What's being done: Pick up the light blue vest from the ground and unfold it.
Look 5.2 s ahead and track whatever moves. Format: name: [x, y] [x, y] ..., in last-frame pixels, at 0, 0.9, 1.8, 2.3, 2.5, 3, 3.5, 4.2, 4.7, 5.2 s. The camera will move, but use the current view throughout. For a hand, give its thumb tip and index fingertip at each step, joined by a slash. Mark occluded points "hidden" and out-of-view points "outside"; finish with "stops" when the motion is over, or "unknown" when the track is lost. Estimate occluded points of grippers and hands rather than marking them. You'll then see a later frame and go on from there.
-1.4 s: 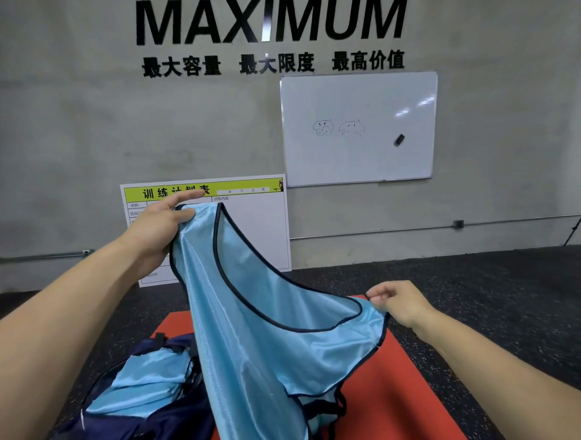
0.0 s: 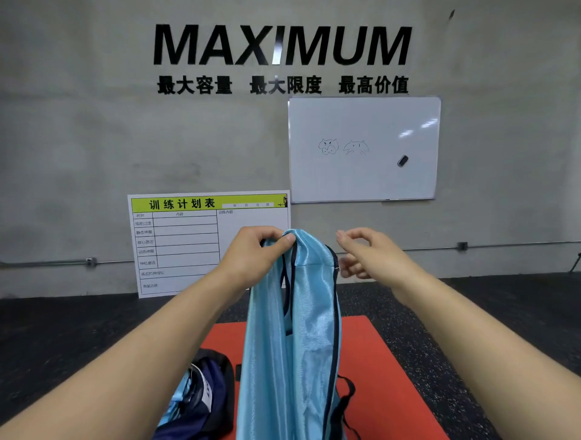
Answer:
light blue vest with black trim: [290, 349] [292, 344] [284, 344] [298, 410] outside outside [307, 419] [314, 404] stops
left hand: [293, 234]/[292, 249] [250, 210]/[256, 207] [165, 161]/[174, 147] [159, 153]/[147, 147] [165, 152]/[147, 150] [203, 236]/[218, 247] [227, 300]/[252, 298] [268, 333]/[270, 314] [284, 373]/[274, 359] [281, 398]/[271, 383]
right hand: [334, 233]/[335, 238] [350, 199]/[341, 183] [413, 158]/[404, 149] [480, 150]/[471, 147] [503, 157]/[497, 153] [450, 235]/[433, 250] [392, 303]/[368, 305] [344, 336]/[335, 316] [335, 370]/[339, 356] [347, 384]/[353, 370]

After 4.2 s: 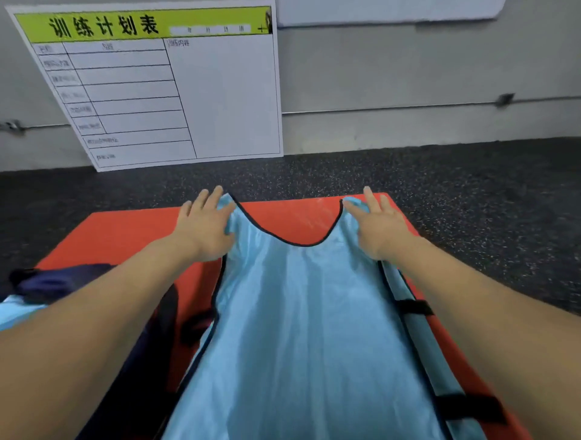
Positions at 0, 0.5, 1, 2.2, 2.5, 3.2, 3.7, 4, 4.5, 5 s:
light blue vest with black trim: [309, 336] [307, 339] [309, 347] [315, 430] outside outside outside outside outside outside
left hand: [231, 233]/[234, 200] [261, 291]/[245, 268] [252, 345]/[238, 310] outside outside outside outside outside outside outside
right hand: [362, 233]/[348, 202] [345, 283]/[350, 260] [369, 319]/[374, 286] outside/[456, 439] outside outside outside outside outside outside

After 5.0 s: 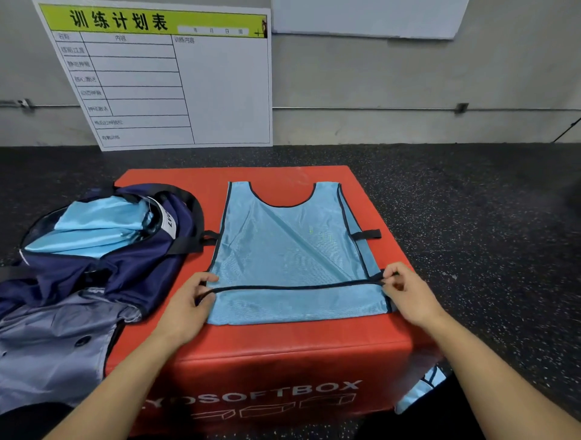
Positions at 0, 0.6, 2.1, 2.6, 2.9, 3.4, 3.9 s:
light blue vest with black trim: [292, 256] [292, 253] [295, 308] [303, 277] [299, 267] stops
left hand: [212, 297]/[218, 282] [223, 301]/[232, 295] [196, 342]/[217, 318] [206, 251]/[226, 246] [218, 229]/[232, 220] [225, 226]/[239, 217] [227, 224]/[237, 214]
right hand: [386, 286]/[384, 281] [371, 303]/[364, 295] [397, 360]/[372, 322] [391, 275]/[370, 236] [367, 245]/[351, 217] [361, 238]/[347, 219] [358, 233]/[348, 214]

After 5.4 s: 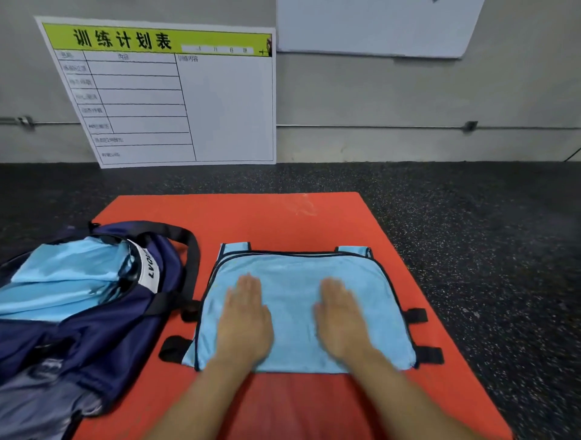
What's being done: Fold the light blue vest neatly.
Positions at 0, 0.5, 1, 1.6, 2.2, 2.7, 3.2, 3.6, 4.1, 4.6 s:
light blue vest with black trim: [300, 310] [303, 313] [306, 312] [311, 311] [298, 302] [312, 291] [308, 292] [312, 294] [314, 318] [302, 337]
left hand: [261, 313]/[252, 299] [283, 321]/[271, 303] [230, 324]/[219, 292] [199, 400]/[206, 380] [219, 327]/[212, 305] [242, 247]/[229, 233] [293, 341]/[294, 314] [301, 371]/[311, 348] [247, 394]/[261, 378] [225, 423]/[241, 397]
right hand: [320, 302]/[326, 293] [320, 315]/[328, 290] [391, 308]/[400, 286] [251, 302]/[246, 282] [246, 256]/[245, 246] [321, 231]/[324, 227] [367, 290]/[364, 279] [391, 313]/[385, 294] [403, 373]/[391, 337] [393, 419]/[374, 387]

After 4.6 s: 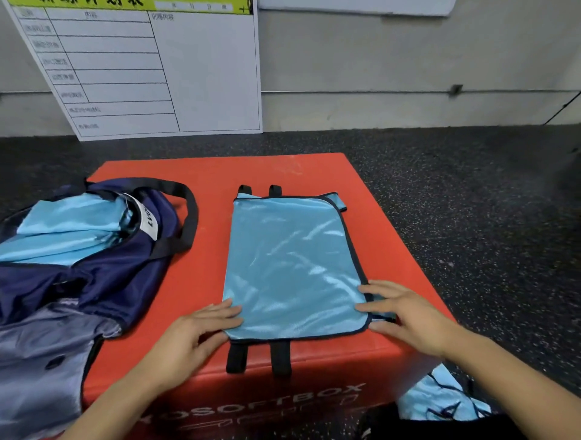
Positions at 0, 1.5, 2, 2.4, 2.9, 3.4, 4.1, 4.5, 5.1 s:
light blue vest with black trim: [292, 268] [289, 260] [288, 258] [288, 275] [289, 300] [286, 291] [285, 277] [286, 269] [287, 274]
left hand: [231, 332]/[243, 317] [241, 293]/[253, 289] [236, 303]/[245, 283] [225, 319]/[232, 288] [219, 343]/[228, 307] [225, 297]/[237, 270] [224, 264]/[237, 240] [229, 260]/[240, 235] [223, 260]/[234, 238]
right hand: [369, 324]/[354, 306] [362, 298]/[342, 291] [343, 293]/[330, 277] [350, 314]/[334, 287] [353, 339]/[336, 312] [339, 291]/[326, 269] [333, 260]/[317, 240] [334, 245]/[322, 224] [339, 246]/[330, 227]

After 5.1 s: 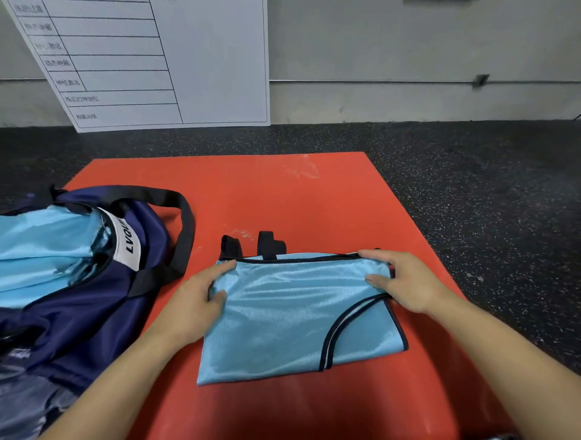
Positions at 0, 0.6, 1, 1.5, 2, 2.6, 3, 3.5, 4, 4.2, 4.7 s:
light blue vest with black trim: [301, 313] [303, 310] [292, 314] [292, 316] [293, 315] [293, 314] [290, 314] [304, 280] [316, 286] [320, 300] [319, 338]
left hand: [221, 293]/[235, 263] [267, 312]/[265, 284] [234, 296]/[218, 265] [234, 306]/[223, 271] [232, 301]/[219, 267] [240, 300]/[228, 263] [231, 303]/[223, 274] [245, 307]/[243, 270] [298, 350]/[300, 300] [315, 382]/[320, 323] outside/[325, 386]
right hand: [367, 276]/[356, 252] [282, 308]/[281, 280] [349, 273]/[356, 244] [351, 272]/[361, 246] [351, 272]/[358, 244] [314, 283]/[303, 258] [283, 283]/[260, 273] [327, 261]/[322, 239] [374, 292]/[360, 276] [381, 325]/[366, 298] outside/[356, 368]

